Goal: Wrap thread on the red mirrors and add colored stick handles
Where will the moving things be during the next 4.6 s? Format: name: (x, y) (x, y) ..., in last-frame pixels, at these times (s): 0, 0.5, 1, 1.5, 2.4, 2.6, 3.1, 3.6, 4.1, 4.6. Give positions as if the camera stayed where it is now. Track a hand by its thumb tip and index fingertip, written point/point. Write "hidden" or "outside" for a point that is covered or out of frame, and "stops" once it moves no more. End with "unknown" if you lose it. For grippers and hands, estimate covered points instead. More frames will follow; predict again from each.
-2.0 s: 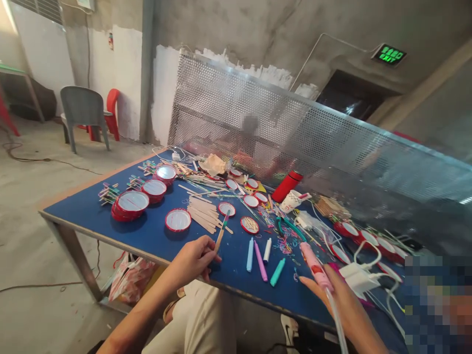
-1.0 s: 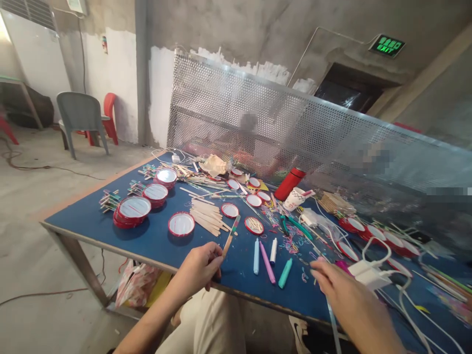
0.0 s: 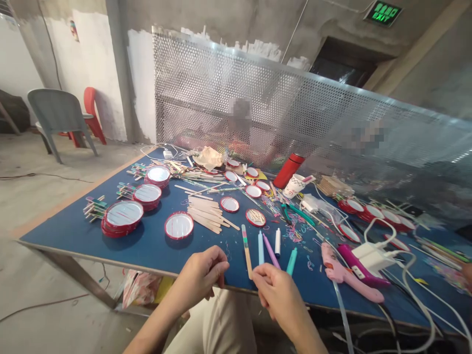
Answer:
round red mirror with thread: (178, 225) (178, 225) (178, 225) (178, 225) (178, 228) (178, 229) (268, 263) (251, 270) (251, 268) (253, 261)
left hand: (227, 264)/(223, 270) (229, 266)/(224, 272) (231, 281)/(233, 292) (234, 304)/(246, 285) unknown
right hand: (248, 268)/(250, 282) (256, 265)/(263, 286) (286, 259)/(285, 276) (256, 226)/(254, 227) (176, 243)/(182, 213) (176, 242)/(181, 211) (259, 271)/(280, 250) (244, 277)/(264, 253) (245, 284)/(266, 253) (248, 275)/(266, 246)

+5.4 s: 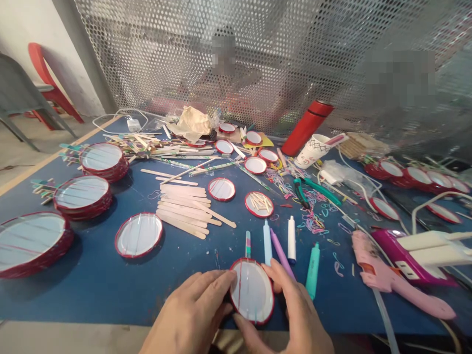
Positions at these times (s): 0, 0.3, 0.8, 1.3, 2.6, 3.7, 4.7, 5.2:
round red mirror with thread: (251, 290) (250, 290) (249, 289) (248, 288) (239, 293) (245, 290) stops
left hand: (233, 291)/(242, 277) (232, 289)/(237, 281) (221, 286)/(238, 283) (218, 291)/(235, 296) (226, 300)/(235, 263) (120, 263)/(143, 279) (173, 299)/(175, 295) (187, 297)/(192, 296)
right hand: (249, 300)/(270, 261) (247, 297)/(267, 259) (241, 297)/(260, 255) (242, 287)/(255, 254) outside/(251, 275) (238, 283)/(249, 254) (286, 313)/(265, 322) (248, 224)/(241, 229)

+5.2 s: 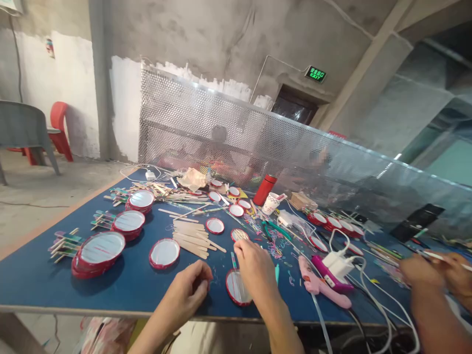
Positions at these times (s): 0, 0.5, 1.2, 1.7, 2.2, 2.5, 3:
short thin wooden stick: hidden hidden (226, 254) (216, 270) (217, 274) stops
left hand: (206, 284)/(209, 284) (210, 281)/(209, 289) (211, 276)/(211, 278) (213, 273)/(208, 287) (212, 275)/(209, 285) stops
right hand: (239, 245)/(234, 250) (236, 238)/(240, 233) (225, 241)/(226, 250) (221, 264)/(220, 272) (223, 269)/(221, 279) (222, 271)/(221, 283) (225, 273)/(220, 282)

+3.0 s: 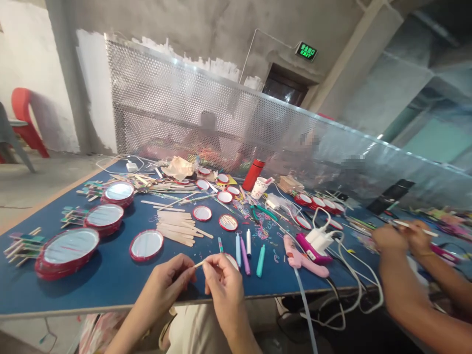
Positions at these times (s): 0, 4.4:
pink hot glue gun: (296, 258) (283, 266)
right hand: (207, 261)/(203, 270) (271, 275)/(284, 249)

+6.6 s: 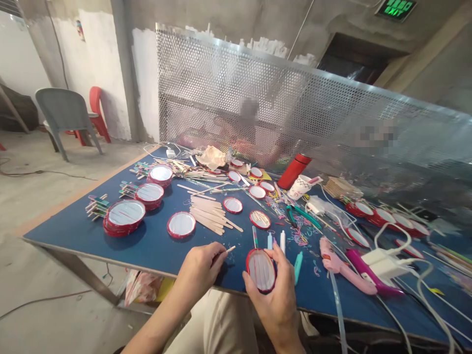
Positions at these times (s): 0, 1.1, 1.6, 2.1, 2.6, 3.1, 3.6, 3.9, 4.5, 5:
colored craft stick handle: (255, 240) (231, 253) (231, 253) (230, 253) (230, 254) (230, 254) (230, 253) (230, 254) (241, 245) (146, 251)
round red mirror with thread: (261, 270) (246, 280) (246, 281) (245, 281) (246, 281) (245, 282) (245, 281) (245, 282) (253, 275) (175, 262)
short thin wooden stick: (229, 250) (227, 245) (226, 245) (226, 245) (226, 246) (225, 245) (225, 246) (226, 245) (238, 235) (140, 247)
left hand: (224, 251)/(227, 262) (222, 247)/(224, 258) (221, 247)/(223, 258) (221, 247)/(222, 259) (221, 247)/(223, 259) (221, 247)/(223, 259) (220, 247)/(223, 259) (221, 248)/(224, 257) (215, 263)/(223, 267) (226, 293)/(226, 286)
right hand: (246, 267)/(272, 243) (243, 282)/(247, 251) (243, 283)/(247, 251) (243, 285)/(247, 251) (243, 284)/(246, 251) (243, 285)/(246, 252) (242, 285)/(245, 252) (242, 286)/(246, 253) (247, 276)/(257, 247) (182, 274)/(163, 237)

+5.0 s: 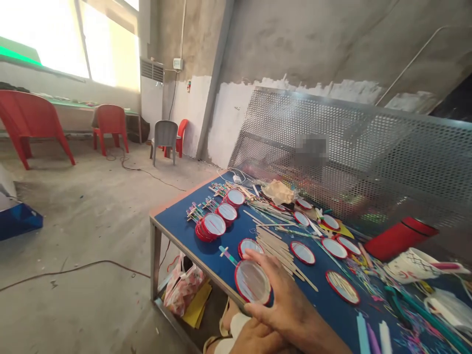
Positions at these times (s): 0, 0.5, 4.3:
colored craft stick handle: (230, 258) (218, 253) (214, 251)
round red mirror with thread: (252, 281) (235, 270) (232, 266)
short thin wooden stick: (224, 252) (212, 248) (209, 246)
left hand: (296, 350)/(293, 342) outside/(292, 350) unknown
right hand: (258, 297)/(245, 252) (238, 286)/(228, 246) (240, 198)/(242, 199)

